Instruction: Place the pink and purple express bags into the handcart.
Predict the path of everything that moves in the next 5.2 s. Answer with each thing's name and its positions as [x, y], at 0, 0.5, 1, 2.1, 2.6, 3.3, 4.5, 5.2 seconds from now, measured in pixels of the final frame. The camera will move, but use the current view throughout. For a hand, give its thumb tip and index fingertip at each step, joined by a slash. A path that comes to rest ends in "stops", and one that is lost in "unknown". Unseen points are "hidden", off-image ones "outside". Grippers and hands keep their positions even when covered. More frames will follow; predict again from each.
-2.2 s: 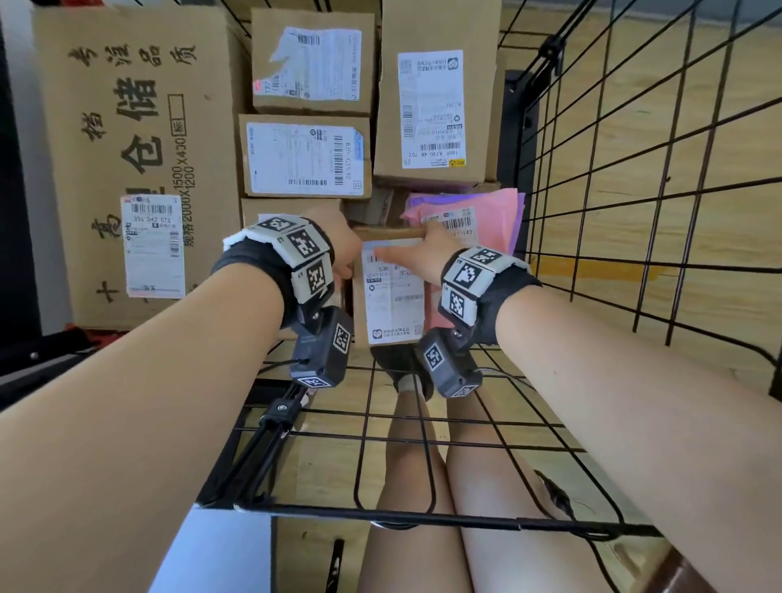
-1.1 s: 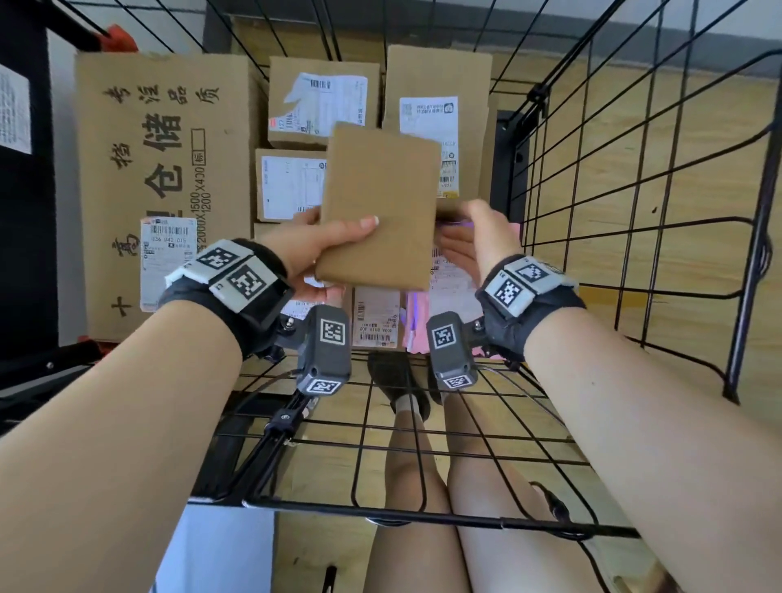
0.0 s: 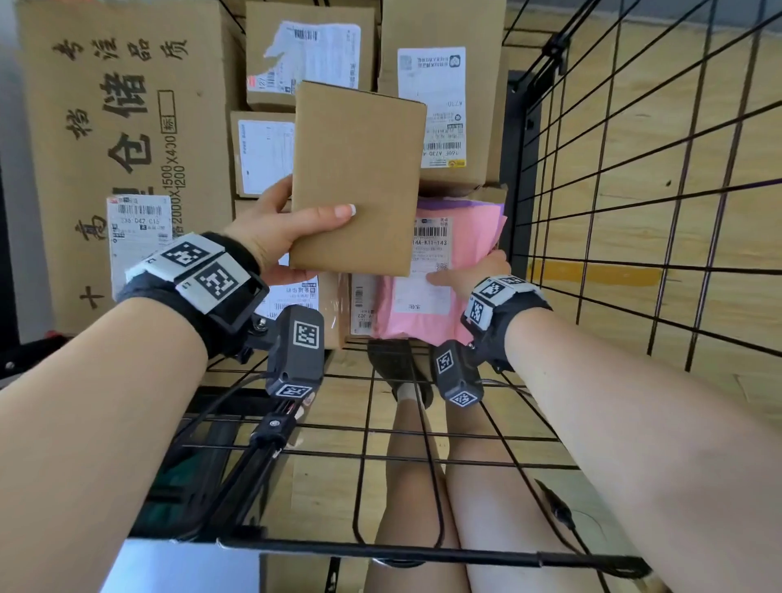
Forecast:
small cardboard box: [357, 180] [342, 167] [337, 171] [599, 20] [547, 60] [547, 66] hidden hidden
stacked pink and purple express bags: [436, 269] [418, 283] [401, 274] [415, 270] [415, 270] [401, 271] [406, 286] [406, 286]
left hand: [353, 209]/[324, 185] [339, 199]/[322, 176] [336, 202]/[312, 175] [421, 191]/[426, 141] [418, 183]/[424, 134] [347, 183]/[358, 187] unknown
right hand: [429, 274]/[486, 262] [425, 280]/[469, 265] [439, 243]/[450, 243] [517, 96]/[626, 18] [519, 127]/[552, 81] [407, 258]/[428, 262] unknown

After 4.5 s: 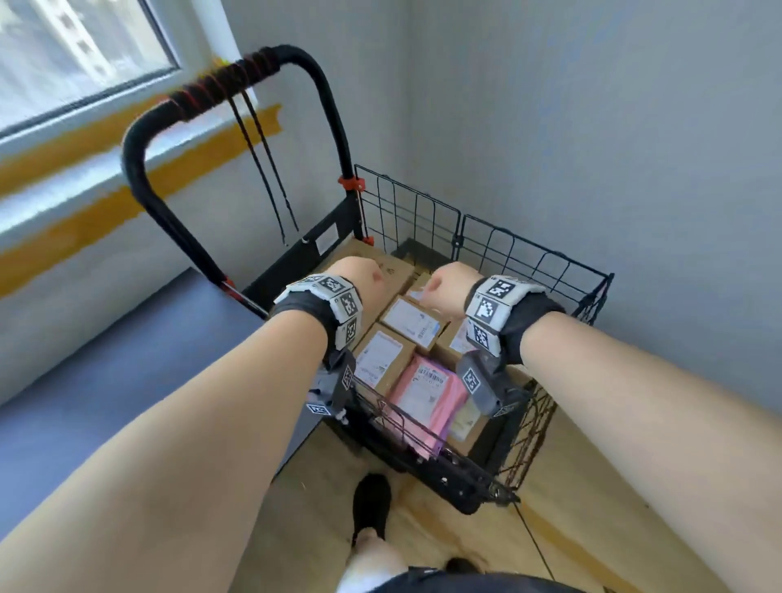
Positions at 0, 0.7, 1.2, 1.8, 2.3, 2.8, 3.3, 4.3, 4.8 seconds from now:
flat pink express bag: hidden outside outside outside outside hidden outside [309, 281] [396, 264]
flat purple express bag: hidden outside outside outside outside outside outside [432, 261] [460, 329]
left hand: [380, 278]/[375, 285] outside unknown
right hand: [426, 296]/[433, 304] [20, 543]/[56, 513] outside unknown

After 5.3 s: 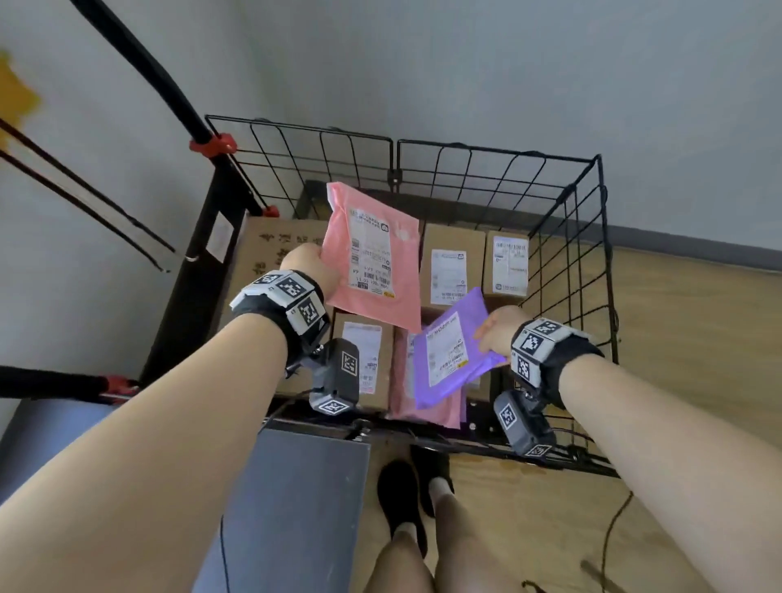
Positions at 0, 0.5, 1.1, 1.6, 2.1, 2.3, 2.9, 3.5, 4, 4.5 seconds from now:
flat pink express bag: [373, 257] [379, 290] [438, 326] [441, 371] [428, 366] [431, 367] [427, 366] [434, 376] stops
flat purple express bag: [452, 348] [427, 370] [413, 412] [413, 412] [413, 412] [413, 412] hidden hidden hidden hidden
left hand: [332, 264]/[332, 270] [343, 298]/[341, 305] [400, 331]/[404, 325] [390, 333]/[391, 330] [388, 338]/[390, 338] [389, 335]/[389, 337] [395, 335]/[396, 336] [394, 300]/[391, 302] [374, 306]/[362, 306] [389, 484]/[352, 456]
right hand: [480, 337]/[479, 330] [455, 381]/[459, 376] [457, 336]/[466, 333] [460, 371]/[475, 369] [453, 376]/[462, 373] [465, 375]/[479, 379] [424, 386]/[409, 357] [436, 342]/[430, 336] [430, 315]/[428, 302] [443, 427]/[431, 397]

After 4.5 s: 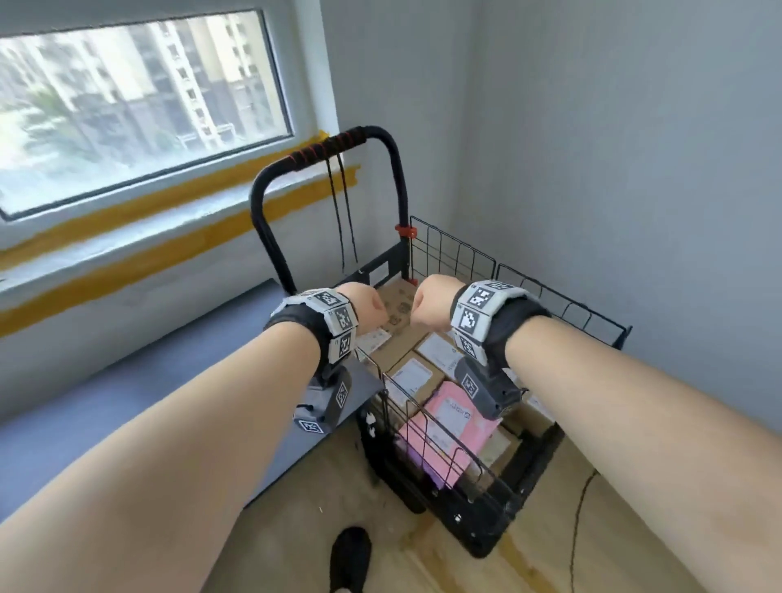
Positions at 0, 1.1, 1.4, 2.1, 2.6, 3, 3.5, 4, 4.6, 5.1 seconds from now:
thin purple express bag: hidden outside outside outside outside outside outside [256, 239] [492, 263] [502, 299]
thick purple express bag: hidden outside outside outside outside outside outside [296, 286] [515, 304] [511, 371]
left hand: [386, 313]/[379, 313] outside outside outside outside outside outside [215, 274]/[244, 272] [456, 267]/[470, 272] [474, 301]/[485, 311]
right hand: [416, 315]/[420, 318] outside outside outside outside outside outside [341, 259]/[349, 261] [537, 307]/[544, 304] [534, 370]/[538, 376]

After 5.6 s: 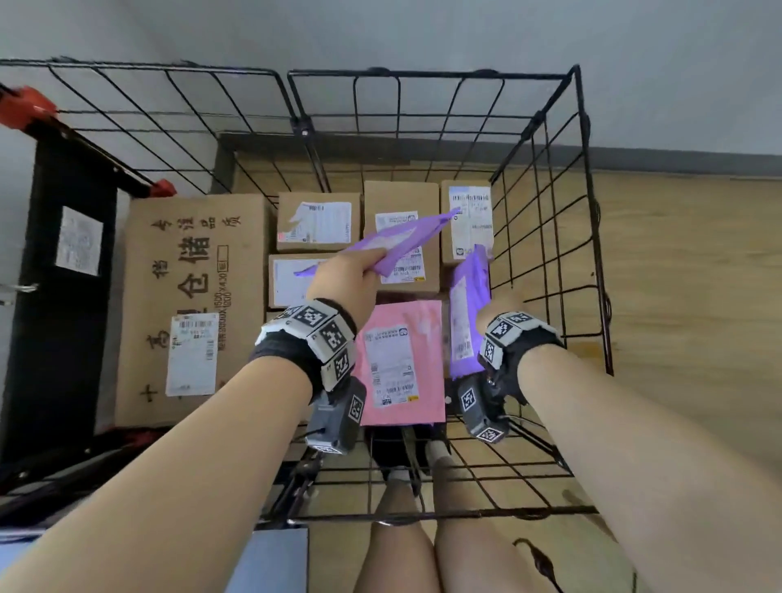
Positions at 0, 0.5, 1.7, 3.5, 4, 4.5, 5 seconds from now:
thin purple express bag: [391, 242] [392, 254] [456, 317] [464, 316] [476, 339] stops
left hand: [370, 264]/[384, 254] [392, 293]/[396, 295] [413, 330]/[403, 314] [409, 331]/[391, 314] [379, 299]/[361, 291] [315, 436]/[263, 404] unknown
right hand: [488, 316]/[482, 321] [480, 312]/[480, 311] [485, 319]/[500, 287] [463, 331]/[468, 316] unknown

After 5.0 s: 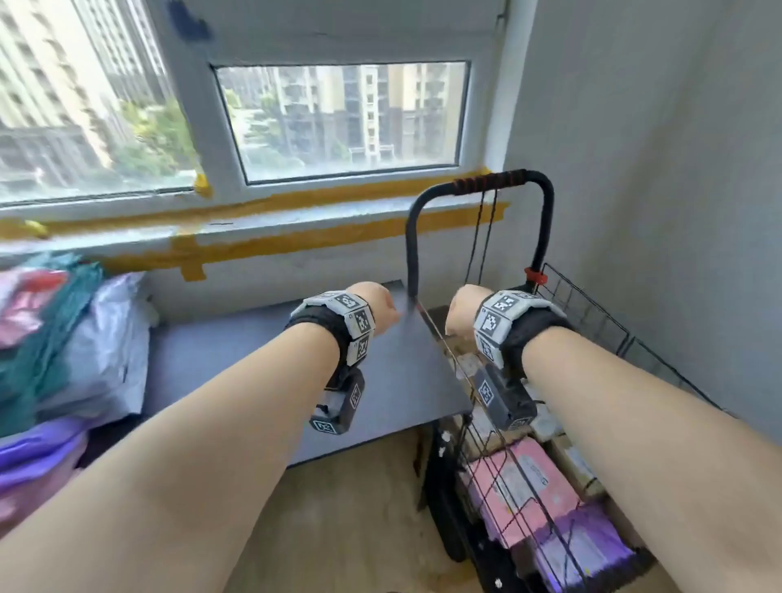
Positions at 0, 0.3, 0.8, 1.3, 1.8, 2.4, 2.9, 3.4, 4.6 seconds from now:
crinkled pink express bag: hidden outside outside outside outside outside [99, 249] [308, 245] [625, 329]
bulky pink express bag: [27, 300] [27, 300] [27, 300] [23, 318] [51, 315] [81, 293] [176, 274] [363, 265] [687, 384]
left hand: [400, 311]/[387, 315] [235, 324]/[233, 334] outside/[14, 334] outside outside outside [34, 291]/[55, 257] [281, 259]/[289, 257] [606, 325]/[613, 293]
right hand: [447, 334]/[455, 334] [296, 329]/[300, 332] [79, 322]/[94, 329] outside/[22, 275] outside/[36, 258] [17, 300]/[54, 248] [113, 280]/[138, 234] [337, 278]/[344, 239] [672, 378]/[697, 368]

